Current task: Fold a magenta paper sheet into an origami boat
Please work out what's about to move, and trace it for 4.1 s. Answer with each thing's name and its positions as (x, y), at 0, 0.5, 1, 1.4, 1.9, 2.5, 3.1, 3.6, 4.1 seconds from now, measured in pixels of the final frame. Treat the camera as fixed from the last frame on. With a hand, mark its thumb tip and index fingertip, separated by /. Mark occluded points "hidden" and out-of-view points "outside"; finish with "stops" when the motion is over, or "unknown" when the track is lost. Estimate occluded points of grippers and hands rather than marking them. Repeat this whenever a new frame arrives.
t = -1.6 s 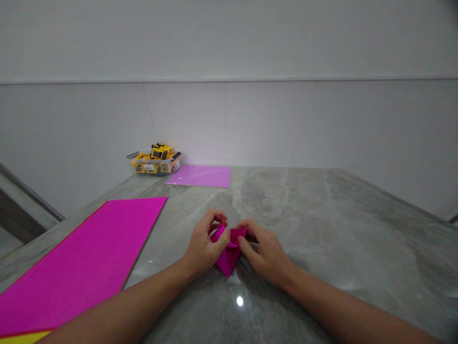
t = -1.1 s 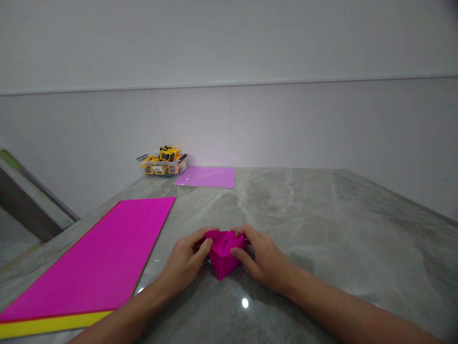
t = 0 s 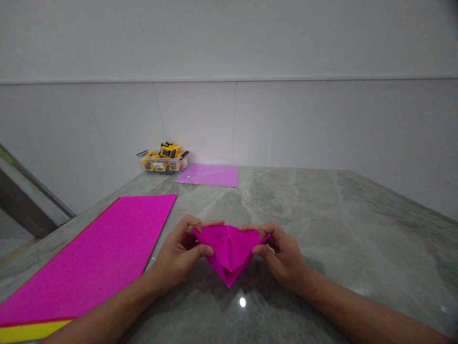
folded magenta paper boat: (230, 250) (225, 253) (229, 251) (228, 240) (235, 241) (230, 238) (231, 237) (235, 273) (232, 264)
left hand: (214, 246)/(198, 236) (218, 244)/(205, 235) (212, 256)/(206, 255) (206, 243)/(198, 249) (224, 252)/(219, 252) (211, 239)/(220, 225) (210, 237)/(220, 231) (229, 252)/(235, 260) (227, 250)/(230, 245)
right hand: (253, 245)/(253, 237) (244, 259)/(243, 253) (253, 251)/(255, 255) (260, 247)/(260, 254) (251, 233)/(244, 222) (249, 233)/(240, 228) (255, 233)/(247, 231) (244, 242)/(240, 223) (239, 245)/(231, 245)

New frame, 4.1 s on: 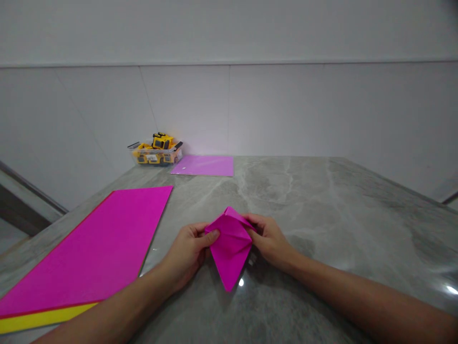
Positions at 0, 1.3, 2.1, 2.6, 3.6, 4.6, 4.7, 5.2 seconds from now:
folded magenta paper boat: (230, 247) (223, 242) (213, 233) (214, 235) (222, 238) (222, 247) (223, 249) (224, 260)
left hand: (225, 234)/(228, 230) (220, 226)/(220, 240) (226, 250)/(229, 233) (212, 226)/(220, 215) (228, 236)/(228, 243) (218, 226)/(221, 229) (220, 228)/(222, 231) (224, 230)/(223, 242)
right hand: (236, 229)/(229, 229) (229, 249)/(218, 219) (226, 256)/(215, 220) (217, 263)/(210, 254) (224, 247)/(228, 271) (221, 254)/(238, 274) (221, 252)/(239, 271) (218, 260)/(245, 280)

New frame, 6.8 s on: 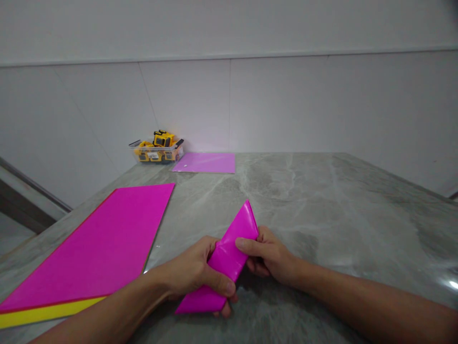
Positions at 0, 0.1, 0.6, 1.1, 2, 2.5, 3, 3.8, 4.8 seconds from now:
folded magenta paper boat: (225, 261) (226, 261) (224, 269) (220, 269) (218, 266) (215, 277) (215, 278) (222, 270) (240, 240)
left hand: (237, 298)/(242, 272) (237, 298)/(246, 275) (232, 310)/(248, 285) (228, 302)/(233, 286) (237, 261)/(238, 270) (237, 284)/(231, 291) (233, 289)/(228, 293) (240, 267)/(245, 274) (241, 275)/(232, 298)
right hand: (238, 241)/(252, 268) (238, 243)/(251, 268) (242, 248)/(248, 273) (244, 234)/(262, 263) (238, 236)/(259, 263) (243, 235)/(259, 262) (247, 221)/(264, 260) (235, 250)/(252, 279) (240, 235)/(257, 258)

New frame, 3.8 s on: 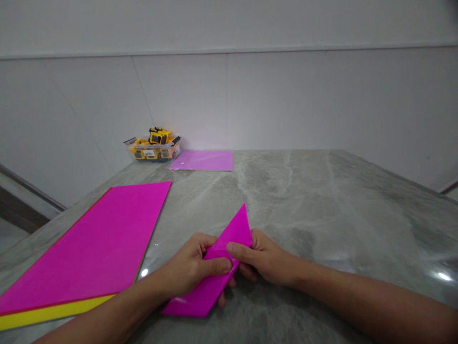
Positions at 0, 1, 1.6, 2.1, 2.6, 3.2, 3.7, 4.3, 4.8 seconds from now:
folded magenta paper boat: (218, 269) (236, 238) (237, 224) (240, 227) (232, 241) (225, 276) (226, 272) (219, 276) (216, 282)
left hand: (237, 265)/(242, 272) (238, 273)/(229, 296) (233, 249)/(232, 280) (238, 267)/(236, 294) (231, 235)/(222, 252) (235, 247)/(238, 283) (232, 235)/(240, 277) (228, 230)/(233, 259) (233, 231)/(233, 276)
right hand: (231, 248)/(249, 276) (236, 233)/(254, 255) (234, 242)/(254, 266) (238, 259)/(243, 282) (224, 269)/(248, 279) (231, 277)/(252, 290) (225, 279)/(238, 297) (218, 259)/(234, 281) (235, 255)/(249, 281)

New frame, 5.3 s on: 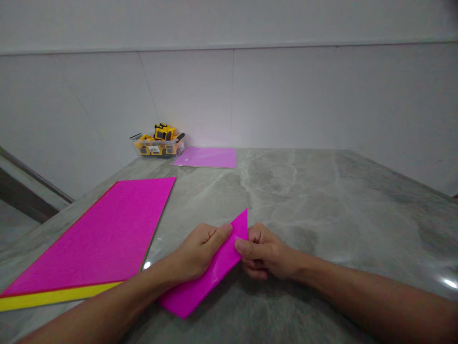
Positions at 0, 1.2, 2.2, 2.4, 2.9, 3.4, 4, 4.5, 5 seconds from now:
folded magenta paper boat: (213, 269) (219, 272) (234, 230) (229, 222) (241, 217) (233, 235) (234, 239) (238, 246) (242, 258)
left hand: (232, 229)/(217, 255) (237, 231)/(218, 250) (228, 196)/(226, 224) (219, 197)/(219, 225) (230, 203)/(229, 233) (236, 212)/(237, 236) (237, 213)/(244, 239) (241, 222)/(233, 247) (249, 233)/(234, 256)
right hand: (238, 247)/(257, 265) (248, 206)/(255, 237) (228, 240)/(248, 263) (224, 244)/(240, 266) (233, 246)/(241, 274) (231, 230)/(250, 259) (249, 207)/(252, 235) (254, 198)/(258, 220) (258, 188)/(261, 210)

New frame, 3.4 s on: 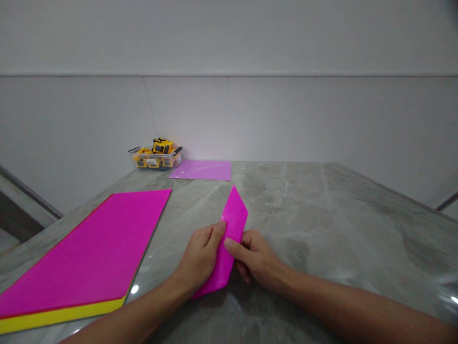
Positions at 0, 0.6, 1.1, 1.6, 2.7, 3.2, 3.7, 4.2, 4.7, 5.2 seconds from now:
folded magenta paper boat: (225, 247) (226, 251) (230, 258) (233, 270) (231, 237) (230, 232) (231, 240) (212, 225) (222, 216) (226, 214)
left hand: (228, 223)/(229, 248) (229, 225)/(236, 251) (233, 233)/(226, 260) (241, 244)/(226, 269) (242, 238)/(238, 225) (229, 223)/(237, 235) (231, 228)/(235, 230) (204, 210)/(229, 226) (196, 211)/(200, 207) (199, 209)/(202, 208)
right hand: (223, 241)/(242, 272) (240, 218)/(244, 247) (245, 210)/(250, 232) (249, 200)/(252, 221) (236, 227)/(230, 213) (245, 219)/(246, 235) (233, 230)/(229, 233) (250, 203)/(245, 204) (247, 206)/(245, 208) (246, 209)/(247, 203)

